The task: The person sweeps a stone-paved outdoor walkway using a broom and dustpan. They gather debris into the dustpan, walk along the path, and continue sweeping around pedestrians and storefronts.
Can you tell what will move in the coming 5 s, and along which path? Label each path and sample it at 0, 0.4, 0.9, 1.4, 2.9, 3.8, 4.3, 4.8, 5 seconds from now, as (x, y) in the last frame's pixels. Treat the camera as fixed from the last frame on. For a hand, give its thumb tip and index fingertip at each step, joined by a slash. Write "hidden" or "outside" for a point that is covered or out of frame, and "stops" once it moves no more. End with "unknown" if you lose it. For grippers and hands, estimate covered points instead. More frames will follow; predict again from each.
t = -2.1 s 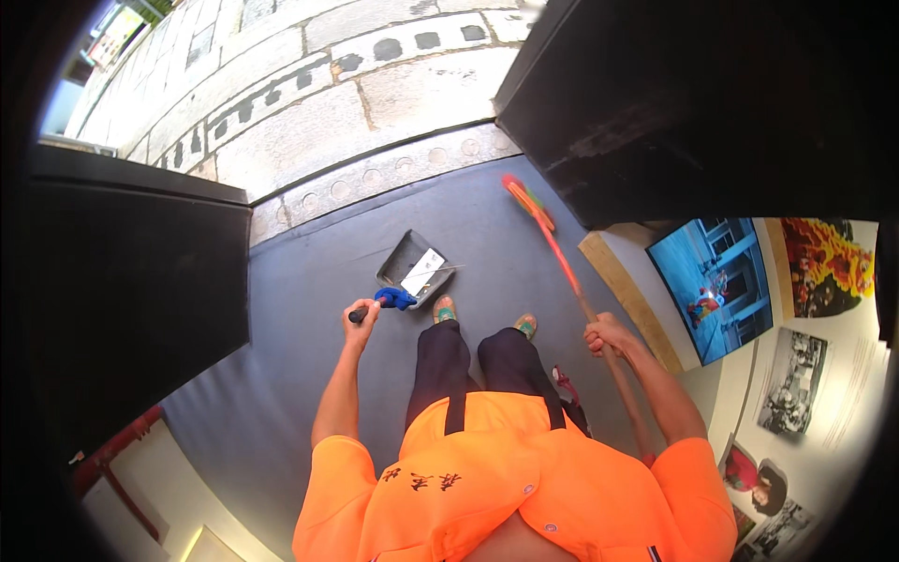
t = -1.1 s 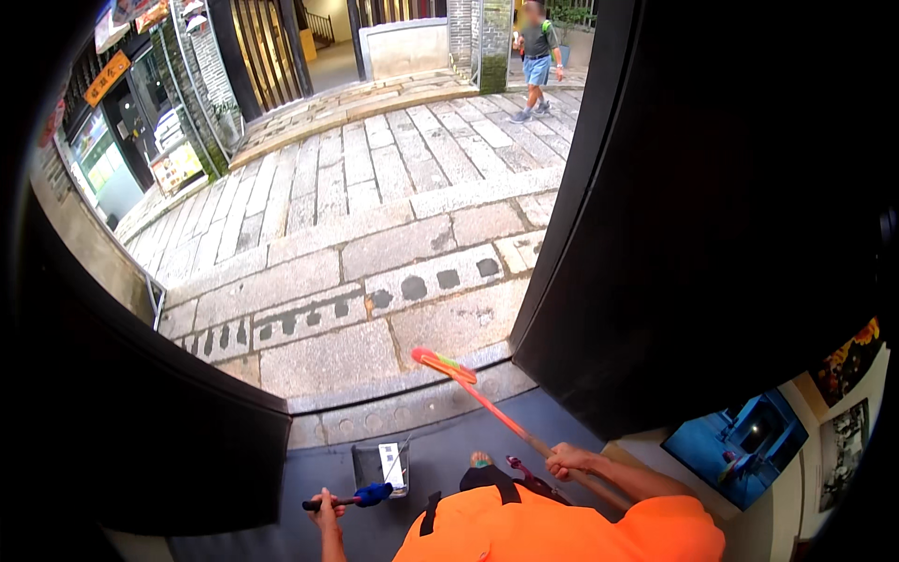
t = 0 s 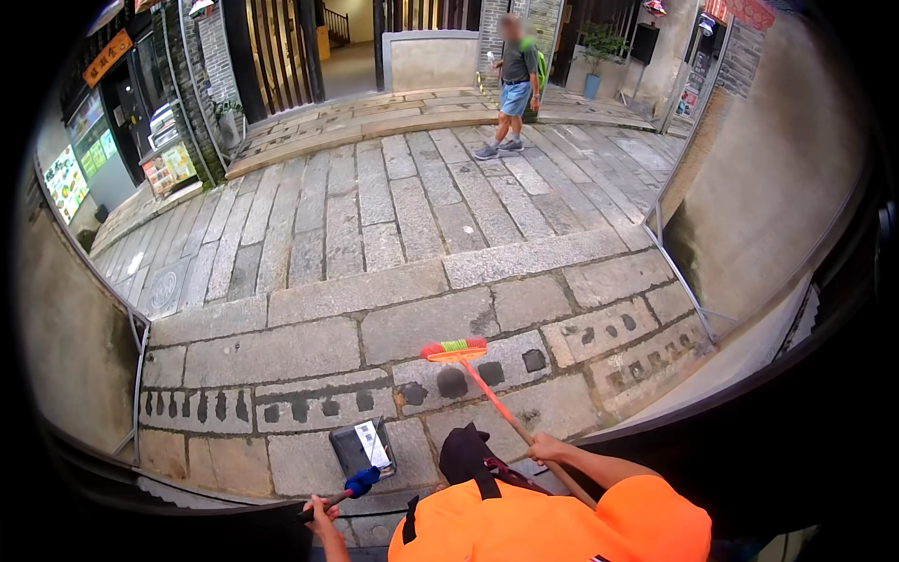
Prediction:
orange long-handled broom with red and green bristles: (494, 400) (477, 374) (470, 339) (463, 284) (448, 225) (448, 221) (448, 232) (448, 218) (447, 228)
dark dustpan with blue-wrapped upright handle: (362, 455) (331, 410) (336, 328) (353, 244) (364, 201) (355, 217) (359, 217) (360, 221) (356, 227)
left hand: (312, 496)/(320, 502) (287, 436)/(292, 443) (291, 346)/(298, 355) (335, 243)/(336, 253) (360, 193)/(359, 201) (326, 213)/(328, 226) (324, 216)/(326, 225) (329, 215)/(330, 228) (321, 224)/(325, 235)
right hand: (528, 454)/(532, 455) (503, 409)/(510, 416) (485, 365)/(491, 369) (461, 295)/(463, 305) (444, 228)/(450, 239) (444, 228)/(449, 235) (448, 242)/(455, 250) (444, 226)/(450, 233) (449, 238)/(455, 245)

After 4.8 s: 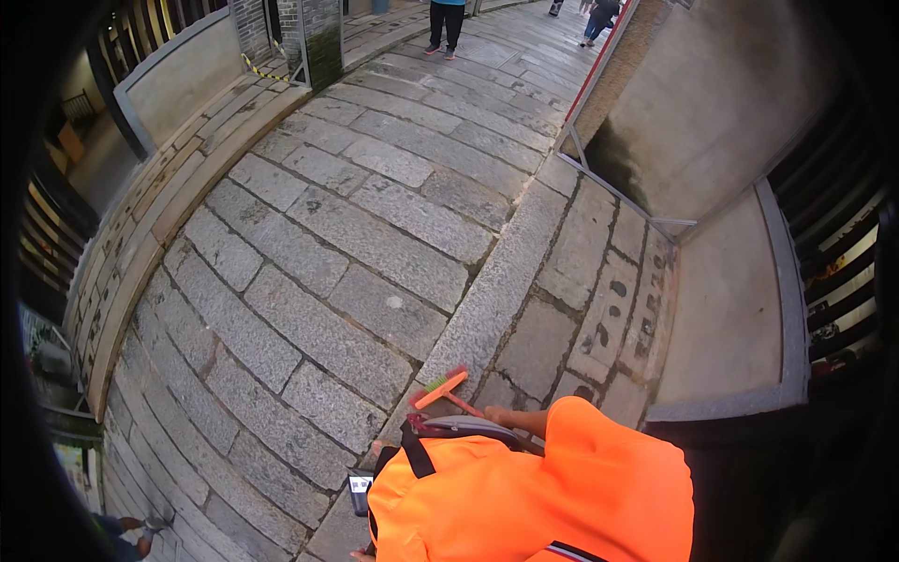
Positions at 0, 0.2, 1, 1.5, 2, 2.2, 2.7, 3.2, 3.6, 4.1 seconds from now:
orange long-handled broom with red and green bristles: (461, 403) (454, 402) (443, 397) (372, 361) (318, 345) (271, 311) (202, 269) (188, 284) (166, 253) (171, 264)
dark dustpan with blue-wrapped upright handle: (361, 495) (360, 499) (360, 517) (308, 508) (236, 449) (216, 410) (174, 351) (165, 336) (170, 333) (166, 328)
left hand: (343, 540)/(356, 541) (347, 550)/(359, 547) outside (317, 553)/(324, 551) (232, 484)/(239, 487) (210, 439)/(216, 443) (170, 370)/(173, 375) (160, 349)/(161, 352) stops
right hand: (478, 427)/(487, 425) (485, 425)/(492, 421) (485, 391)/(494, 389) (413, 381)/(418, 380) (378, 374)/(385, 376) (324, 333)/(331, 337) (224, 267)/(228, 267) (201, 257)/(206, 256) (179, 248)/(180, 244) (183, 232)/(187, 233)

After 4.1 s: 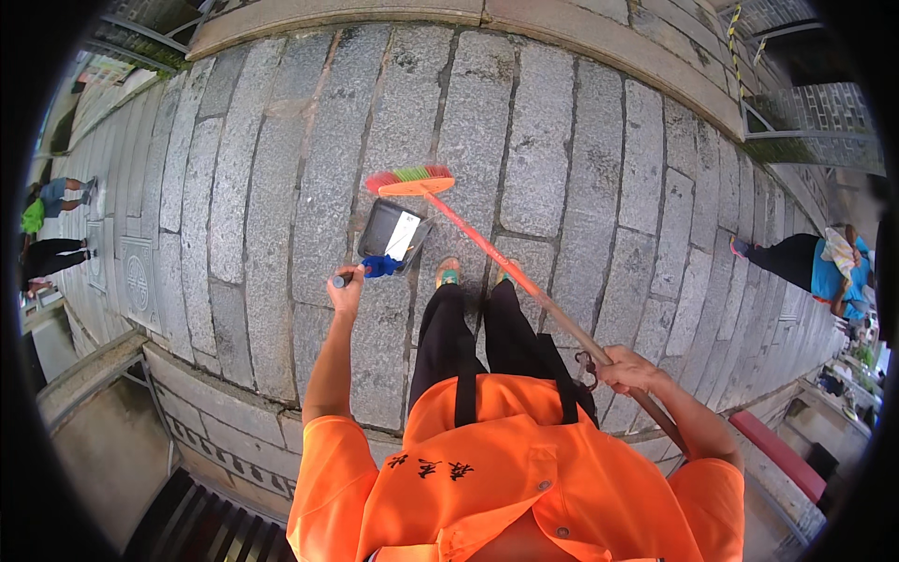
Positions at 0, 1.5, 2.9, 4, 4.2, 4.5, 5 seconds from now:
orange long-handled broom with red and green bristles: (523, 280) (391, 172) (294, 249) (192, 240) (179, 221) (153, 224) (108, 220)
dark dustpan with blue-wrapped upright handle: (391, 240) (308, 273) (268, 288) (223, 289) (197, 271) (181, 263) (120, 286)
left hand: (358, 266)/(356, 270) (284, 304)/(286, 309) (264, 319)/(267, 323) (213, 302)/(222, 309) (187, 291)/(197, 297) (164, 294)/(173, 296) (119, 307)/(126, 308)
right hand: (603, 375)/(602, 374) (441, 212)/(450, 209) (357, 271)/(362, 267) (244, 264)/(246, 262) (231, 224)/(225, 227) (190, 202)/(182, 207) (126, 194)/(119, 199)

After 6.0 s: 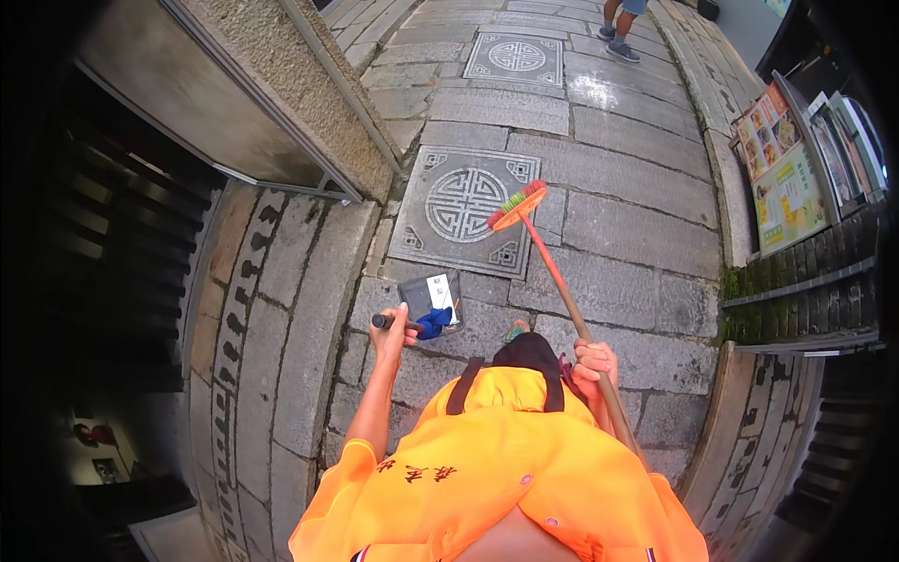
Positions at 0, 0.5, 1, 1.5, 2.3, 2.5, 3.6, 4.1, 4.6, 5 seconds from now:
orange long-handled broom with red and green bristles: (562, 287) (589, 160) (606, 84) (618, 59) (570, 31) (598, 39) (581, 40) (587, 31) (580, 39) (599, 29)
dark dustpan with blue-wrapped upright handle: (428, 305) (465, 149) (518, 55) (554, 22) (567, 32) (571, 34) (570, 33) (568, 37) (567, 27) (567, 28)
left hand: (403, 306)/(404, 322) (439, 142)/(437, 155) (497, 53)/(492, 58) (539, 19)/(535, 20) (566, 32)/(562, 31) (564, 32)/(560, 31) (563, 32)/(560, 32) (561, 35)/(557, 34) (558, 24)/(554, 24) (556, 25)/(553, 24)
right hand: (595, 347)/(589, 342) (607, 195)/(604, 187) (607, 105)/(608, 105) (610, 67)/(614, 67) (555, 20)/(555, 21) (576, 30)/(578, 32) (564, 22)/(563, 26) (570, 16)/(569, 17) (566, 35)/(567, 40) (589, 29)/(589, 29)

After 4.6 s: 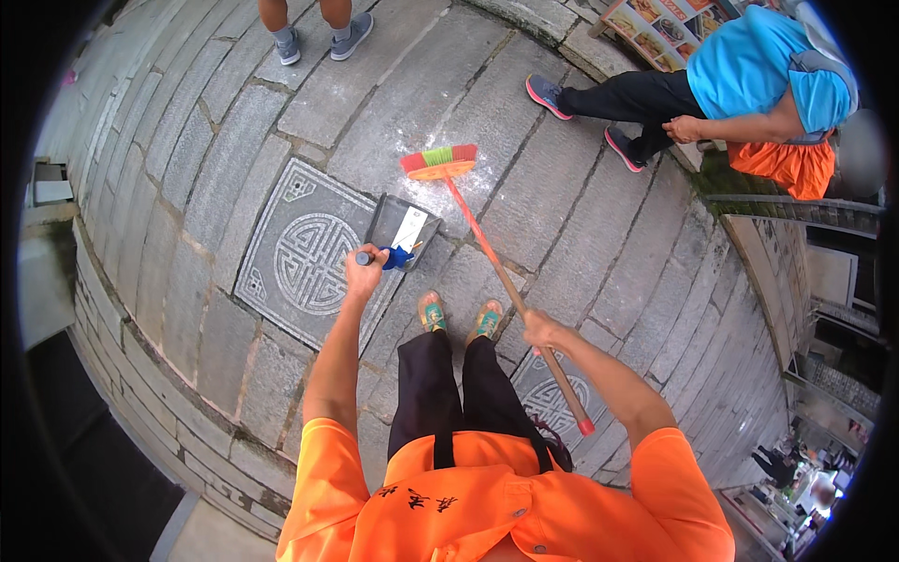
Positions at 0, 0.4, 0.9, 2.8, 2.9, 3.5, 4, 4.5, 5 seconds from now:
orange long-handled broom with red and green bristles: (497, 266) (520, 222) (522, 269) (468, 344) (477, 319) (522, 281) (483, 327) (507, 298) (543, 226)
dark dustpan with blue-wrapped upright handle: (400, 236) (399, 235) (388, 238) (347, 292) (345, 291) (345, 292) (358, 276) (358, 265) (356, 254)
left hand: (384, 255)/(379, 263) (383, 258)/(377, 265) (374, 269)/(369, 277) (328, 328)/(320, 329) (328, 329)/(320, 332) (329, 327)/(322, 332) (338, 297)/(333, 304) (340, 291)/(334, 293) (324, 274)/(319, 282)
right hand: (530, 331)/(532, 329) (557, 287)/(564, 294) (600, 363)/(599, 361) (555, 423)/(557, 421) (541, 407)/(547, 409) (577, 365)/(582, 366) (575, 408)/(574, 408) (576, 356)/(576, 343) (586, 295)/(592, 300)

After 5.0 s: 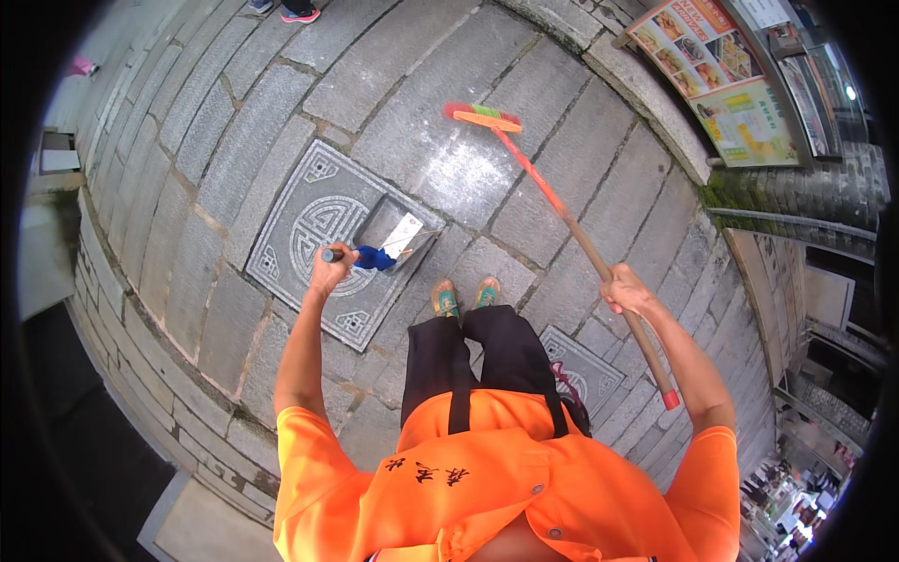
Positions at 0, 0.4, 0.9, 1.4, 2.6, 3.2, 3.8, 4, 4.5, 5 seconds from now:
orange long-handled broom with red and green bristles: (570, 225) (529, 136) (533, 200) (500, 227) (532, 314) (479, 337) (527, 317) (491, 337) (508, 328) (494, 241)
dark dustpan with blue-wrapped upright handle: (389, 237) (397, 190) (401, 173) (387, 178) (401, 199) (415, 203) (446, 200) (442, 199) (395, 186) (362, 171)
left hand: (356, 255)/(351, 263) (361, 214)/(358, 223) (368, 197)/(363, 206) (367, 200)/(360, 202) (378, 204)/(370, 204) (387, 212)/(379, 212) (414, 201)/(406, 200) (416, 199)/(408, 198) (359, 185)/(351, 185) (329, 175)/(321, 177)
right hand: (605, 290)/(609, 295) (535, 171)/(541, 176) (615, 278)/(616, 280) (518, 301)/(520, 304) (518, 401)/(523, 401) (478, 421)/(484, 421) (505, 369)/(505, 372) (490, 418)/(490, 420) (479, 387)/(486, 388) (499, 344)/(507, 346)

